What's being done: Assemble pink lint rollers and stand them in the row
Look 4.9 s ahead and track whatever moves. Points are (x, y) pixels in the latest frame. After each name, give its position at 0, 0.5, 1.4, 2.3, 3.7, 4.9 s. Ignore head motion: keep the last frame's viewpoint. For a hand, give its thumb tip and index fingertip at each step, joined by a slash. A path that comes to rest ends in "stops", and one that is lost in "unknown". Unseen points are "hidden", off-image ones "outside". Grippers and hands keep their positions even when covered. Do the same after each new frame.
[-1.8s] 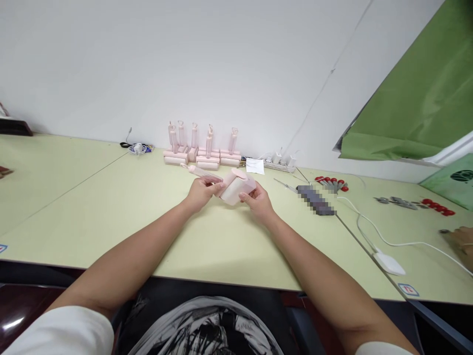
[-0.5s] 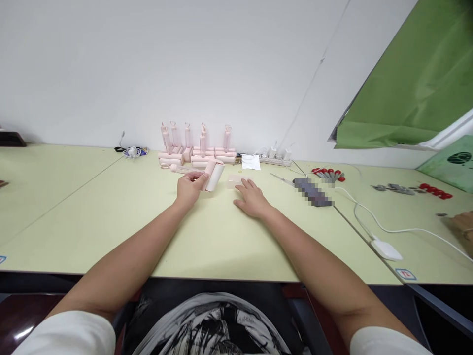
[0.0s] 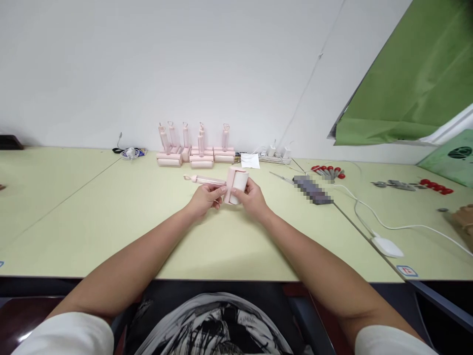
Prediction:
white adhesive roll: (239, 187) (235, 189) (228, 201) (225, 203) (237, 183) (235, 196)
pink roller head frame: (230, 184) (225, 187) (220, 200) hidden (222, 208) hidden
clear pink roller handle: (205, 181) hidden hidden hidden (200, 215) (176, 200)
round pink end cap: hidden hidden hidden hidden (235, 173) (225, 194)
left hand: (229, 189)/(225, 193) (227, 192)/(224, 176) (222, 207)/(221, 199) (226, 187)/(218, 191) (230, 185)/(211, 183) (217, 198)/(214, 197)
right hand: (232, 188)/(235, 182) (228, 194)/(230, 185) (223, 213)/(218, 197) (212, 206)/(216, 192) (230, 184)/(235, 171) (229, 202)/(225, 185)

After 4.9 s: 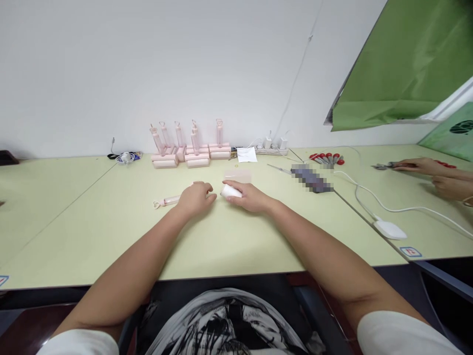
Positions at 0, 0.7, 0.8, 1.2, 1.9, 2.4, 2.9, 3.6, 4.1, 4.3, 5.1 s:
white adhesive roll: (234, 192) (234, 201) (234, 201) (233, 200) (238, 195) (236, 194) (224, 184) (212, 170) (227, 178) (245, 167) (252, 173)
round pink end cap: (223, 191) (222, 200) (222, 201) (222, 199) (219, 198) (220, 205) stops
round pink end cap: hidden hidden hidden hidden hidden hidden (242, 187) (233, 203) stops
left hand: (216, 196)/(213, 195) (223, 202)/(224, 196) (223, 203)/(224, 197) (223, 203)/(226, 195) (217, 205)/(221, 198) (226, 195)/(224, 193) (214, 182)/(212, 186) (203, 173)/(201, 177) (217, 180)/(213, 187) (225, 190)/(225, 188) (222, 208)/(222, 206)
right hand: (228, 199)/(222, 182) (232, 208)/(221, 194) (232, 209)/(221, 196) (232, 205)/(223, 196) (234, 195)/(228, 189) (232, 196)/(225, 190) (237, 177)/(234, 183) (235, 198)/(224, 196) (232, 182)/(233, 173) (250, 163)/(255, 157) (251, 174)/(255, 166)

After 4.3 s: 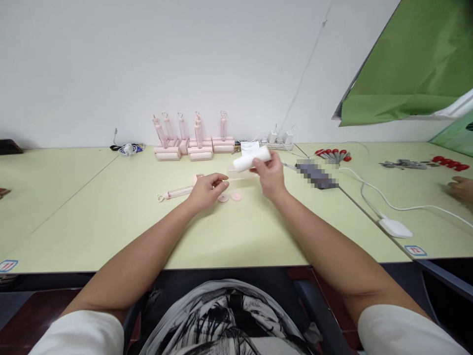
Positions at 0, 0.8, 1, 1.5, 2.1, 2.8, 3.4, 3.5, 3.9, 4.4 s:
pink roller head frame: (200, 179) (200, 179) (200, 179) (200, 179) (199, 186) (232, 188) (233, 198) (233, 197) (231, 197) (244, 167)
clear pink roller handle: (177, 193) (177, 193) (177, 193) (177, 193) (179, 190) (218, 189) (219, 196) (218, 196) (216, 196) (213, 181)
round pink end cap: (223, 198) (225, 198) (226, 197) (227, 195) (229, 191) hidden hidden hidden hidden (230, 188)
round pink end cap: (236, 196) (236, 196) (236, 196) (236, 193) hidden hidden hidden hidden hidden (239, 186)
left hand: (228, 183)/(228, 182) (224, 201)/(224, 199) (226, 197)/(223, 201) (222, 188)/(225, 192) (192, 183)/(188, 183) (227, 196)/(222, 190) (233, 207)/(235, 205) (233, 209)/(236, 205) (232, 207)/(235, 206) (220, 182)/(211, 188)
right hand: (254, 156)/(260, 151) (254, 168)/(259, 160) (259, 161)/(264, 153) (235, 198)/(231, 189) (232, 196)/(228, 193) (229, 187)/(224, 184) (232, 200)/(224, 199) (232, 200)/(227, 201) (231, 199)/(229, 203) (243, 171)/(241, 168)

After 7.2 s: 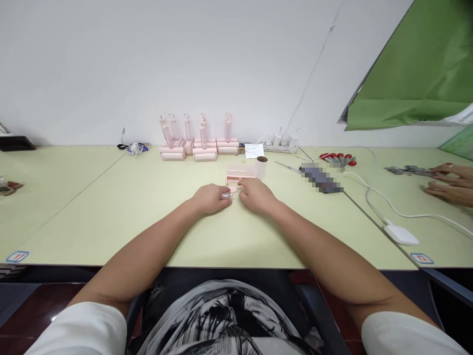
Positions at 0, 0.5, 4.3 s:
left hand: (230, 202)/(229, 196) (230, 197)/(227, 191) (223, 192)/(223, 190)
right hand: (244, 192)/(238, 187) (247, 192)/(244, 194) (219, 194)/(212, 189)

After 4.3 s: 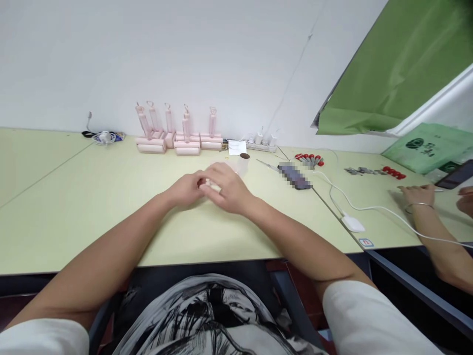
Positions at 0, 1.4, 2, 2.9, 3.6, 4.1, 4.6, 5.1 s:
clear pink roller handle: (212, 185) (229, 184) (228, 191) (248, 171) (246, 168) stops
left hand: (204, 189)/(205, 186) (219, 196)/(218, 192) (217, 201)/(211, 207) (213, 187)/(206, 193) (218, 194)/(204, 198) (217, 189)/(213, 183) (218, 192)/(217, 181) (217, 194)/(214, 194)
right hand: (200, 190)/(194, 185) (213, 182)/(212, 188) (213, 191)/(215, 195) (241, 175)/(246, 177) (242, 176)/(243, 176) (238, 166)/(240, 172) (237, 169)/(243, 173) (244, 178)/(245, 179)

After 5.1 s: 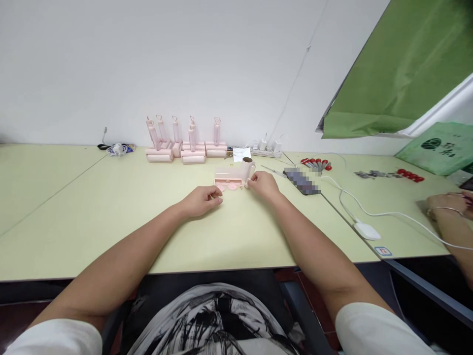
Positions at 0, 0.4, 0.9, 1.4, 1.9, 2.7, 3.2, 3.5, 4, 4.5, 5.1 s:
pink lint roller: (193, 156) (193, 156) (193, 156) (193, 154) (187, 149) (172, 160) (162, 157) (168, 158) (220, 179) (221, 188) (218, 190)
translucent roller cover: (193, 160) (193, 160) (193, 160) (195, 159) (190, 152) (203, 152) (182, 177) (196, 178) stops
left hand: (223, 201)/(220, 201) (222, 201)/(219, 202) (215, 193)/(213, 194) (194, 150)/(188, 147) (190, 146)/(187, 149) (159, 153)/(160, 163) (147, 149)/(150, 161) (155, 149)/(156, 163) (190, 164)/(190, 171) (215, 198)/(211, 201) (214, 198)/(207, 203)
right hand: (250, 183)/(251, 185) (247, 186)/(249, 181) (245, 188)/(247, 190) (243, 186)/(247, 189) (226, 192)/(231, 197) (214, 156)/(212, 146) (196, 177)/(195, 171) (197, 175)/(193, 165) (219, 183)/(220, 175) (214, 191)/(218, 184) (214, 192)/(217, 187)

